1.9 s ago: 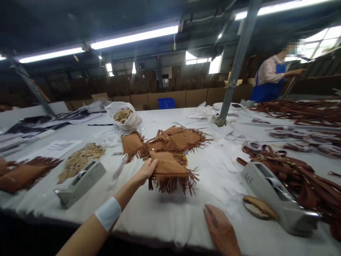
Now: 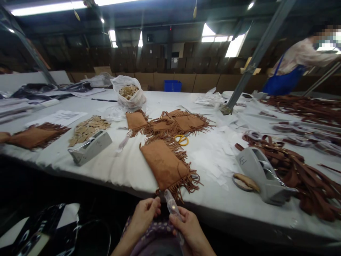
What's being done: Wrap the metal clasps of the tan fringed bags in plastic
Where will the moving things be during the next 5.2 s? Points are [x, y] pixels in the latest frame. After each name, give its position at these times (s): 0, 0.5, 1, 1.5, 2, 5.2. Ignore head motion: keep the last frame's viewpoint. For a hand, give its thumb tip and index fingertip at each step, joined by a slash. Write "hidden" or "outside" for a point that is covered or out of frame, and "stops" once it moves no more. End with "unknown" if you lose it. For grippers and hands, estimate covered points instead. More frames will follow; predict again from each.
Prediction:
plastic-sleeved strap with metal clasp: [174, 211] [151, 197] [151, 202] [154, 201] [151, 202] [154, 205]
left hand: [160, 196]/[160, 206] [154, 201]/[152, 200] [155, 201]/[151, 204] [156, 198]/[155, 205] [154, 190]/[156, 196] [157, 207]/[158, 210]
right hand: [168, 213]/[167, 209] [169, 199]/[167, 207] [154, 198]/[155, 198] [158, 187]/[158, 196] [154, 193]/[156, 199] [284, 210]/[280, 217]

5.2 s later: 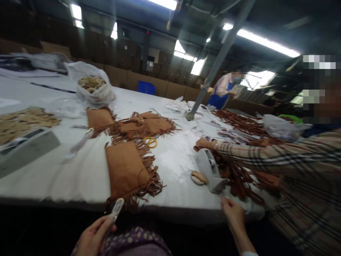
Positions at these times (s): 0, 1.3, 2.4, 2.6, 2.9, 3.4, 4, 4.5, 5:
tan fringed bag: [128, 170] [127, 166] [129, 166] [129, 166] [128, 166] [130, 166] [130, 167] [132, 166] [131, 163]
plastic-sleeved strap with metal clasp: [115, 213] [104, 209] [108, 212] [105, 214] [110, 210] [110, 232] [110, 232] [140, 213] [145, 204]
left hand: [118, 215]/[119, 216] [114, 215]/[120, 211] [117, 208]/[120, 208] [115, 211]/[117, 214] [117, 210]/[114, 218] [119, 201]/[110, 200] [117, 214]/[119, 212] [139, 197]/[144, 195] [146, 184]/[148, 183]
right hand: [222, 193]/[220, 199] [114, 208]/[119, 217] [121, 210]/[123, 201] [116, 208]/[118, 201] [117, 203]/[121, 205] [134, 193]/[133, 185] [119, 208]/[111, 204] [154, 188]/[152, 188] unknown

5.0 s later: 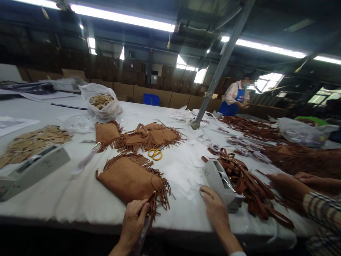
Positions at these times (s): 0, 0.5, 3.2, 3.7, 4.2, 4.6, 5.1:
plastic-sleeved strap with metal clasp: [144, 231] [142, 224] outside [127, 246] [130, 240] stops
small translucent white wrapping sheet: hidden [183, 184] [147, 207] [153, 200] [157, 194] stops
left hand: [148, 204]/[150, 203] [148, 204]/[150, 203] [144, 203]/[145, 208] [142, 199]/[145, 206] [144, 203]/[147, 205] [144, 204]/[146, 210] [144, 204]/[146, 212]

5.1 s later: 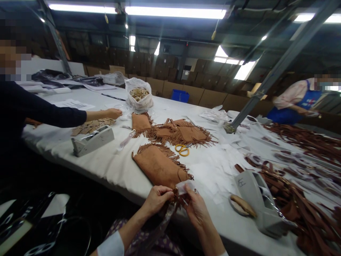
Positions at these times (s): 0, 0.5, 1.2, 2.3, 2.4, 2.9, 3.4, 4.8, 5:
tan fringed bag: [160, 166] [160, 166] [160, 166] [162, 172] [163, 173] [163, 173] [163, 174] stops
plastic-sleeved strap with metal clasp: [169, 214] [169, 214] [166, 217] [165, 223] [166, 223] [167, 221] [165, 224] [161, 229] [160, 230]
small translucent white wrapping sheet: [184, 187] [183, 187] [184, 190] [154, 228] [156, 224] [161, 224] [163, 214] stops
left hand: [174, 192]/[175, 200] [174, 192]/[176, 199] [170, 203]/[172, 194] [160, 218]/[156, 222] [160, 216]/[158, 218] [166, 210]/[166, 209] [162, 201]/[165, 203] [159, 218]/[167, 211] [161, 214]/[166, 215]
right hand: [185, 183]/[185, 187] [183, 184]/[180, 189] [175, 190]/[175, 200] [176, 215]/[168, 199] [176, 213]/[167, 199] [176, 212]/[167, 201] [173, 215]/[170, 218] [165, 207]/[165, 214] [165, 206]/[165, 217]

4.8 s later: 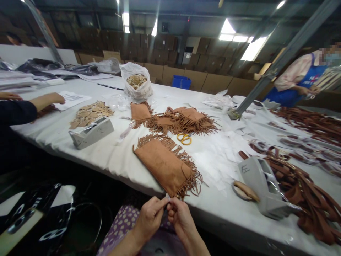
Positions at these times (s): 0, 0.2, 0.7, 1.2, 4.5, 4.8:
small translucent white wrapping sheet: [166, 199] [166, 201] [158, 205] [168, 203] stops
left hand: [163, 206]/[171, 200] [165, 203]/[170, 203] [151, 205]/[152, 203] [171, 202]/[168, 208] [170, 202]/[168, 211] [170, 203]/[170, 208]

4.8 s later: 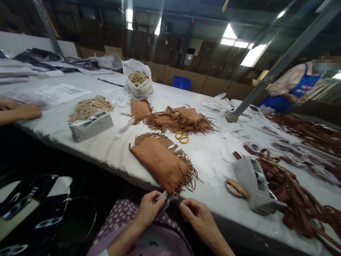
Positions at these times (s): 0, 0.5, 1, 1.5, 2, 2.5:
left hand: [167, 195]/[166, 201] [165, 197]/[166, 201] [162, 198]/[165, 189] [167, 193]/[167, 199] [167, 194]/[167, 198] [165, 193]/[161, 191]
right hand: [181, 203]/[181, 211] [164, 192]/[168, 204] [164, 191]/[168, 202] [167, 196]/[168, 203] [178, 200]/[178, 195] [170, 194]/[174, 183]

